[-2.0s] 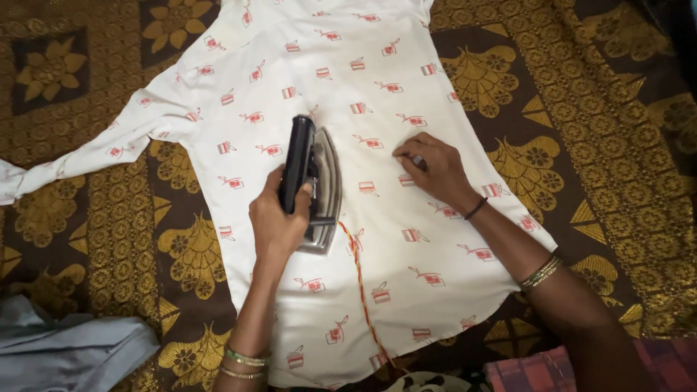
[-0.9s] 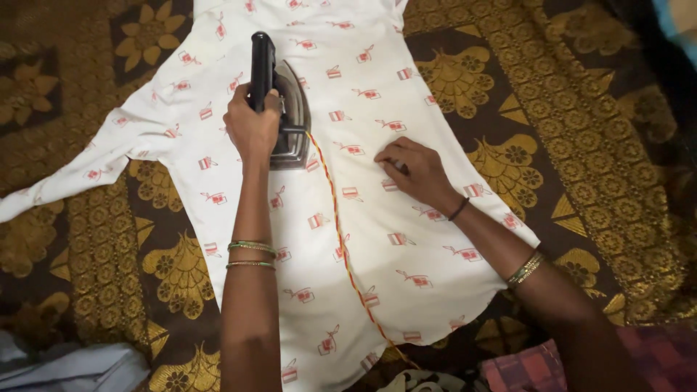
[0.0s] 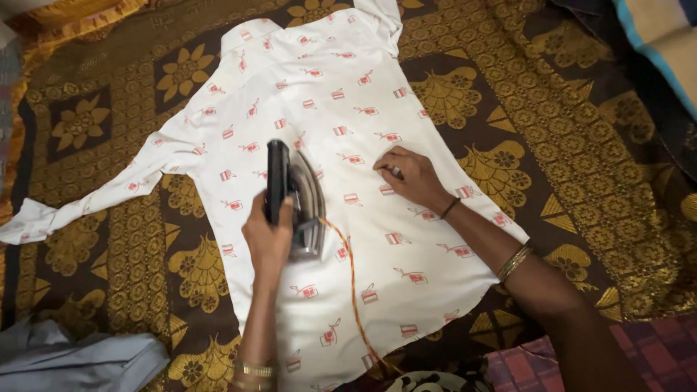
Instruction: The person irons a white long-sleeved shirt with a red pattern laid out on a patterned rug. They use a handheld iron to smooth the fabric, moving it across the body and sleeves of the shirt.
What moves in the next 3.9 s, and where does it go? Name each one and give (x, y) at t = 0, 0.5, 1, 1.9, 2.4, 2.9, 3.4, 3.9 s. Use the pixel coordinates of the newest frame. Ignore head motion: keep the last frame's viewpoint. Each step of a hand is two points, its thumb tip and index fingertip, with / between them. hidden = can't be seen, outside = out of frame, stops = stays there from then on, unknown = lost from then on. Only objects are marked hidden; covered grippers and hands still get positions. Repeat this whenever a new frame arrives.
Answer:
metal clothes iron with black handle: (296, 201) (305, 249) (300, 224) (289, 148) (288, 136) (289, 169) (303, 250) (303, 234)
left hand: (288, 201)/(270, 192) (298, 255)/(275, 228) (293, 233)/(271, 201) (279, 145)/(265, 127) (280, 127)/(270, 124) (282, 162)/(270, 159) (297, 255)/(284, 238) (296, 240)/(282, 220)

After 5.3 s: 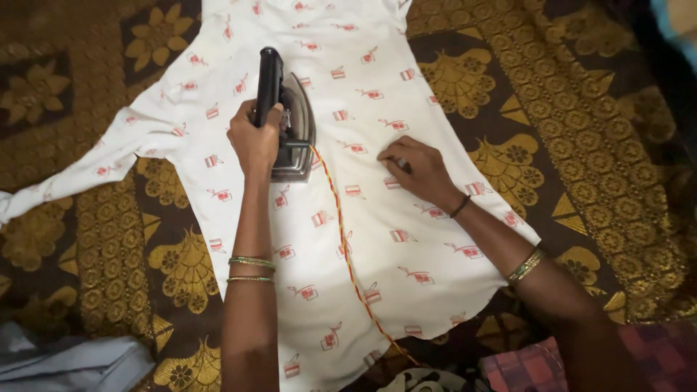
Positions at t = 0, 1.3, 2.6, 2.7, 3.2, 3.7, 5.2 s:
metal clothes iron with black handle: (285, 118) (298, 262) (275, 162) (275, 151) (277, 154) (282, 234) (267, 144)
left hand: (277, 107)/(268, 107) (288, 267)/(277, 250) (267, 161)/(254, 144) (266, 149)/(254, 134) (268, 145)/(259, 144) (275, 234)/(259, 229) (260, 141)/(240, 119)

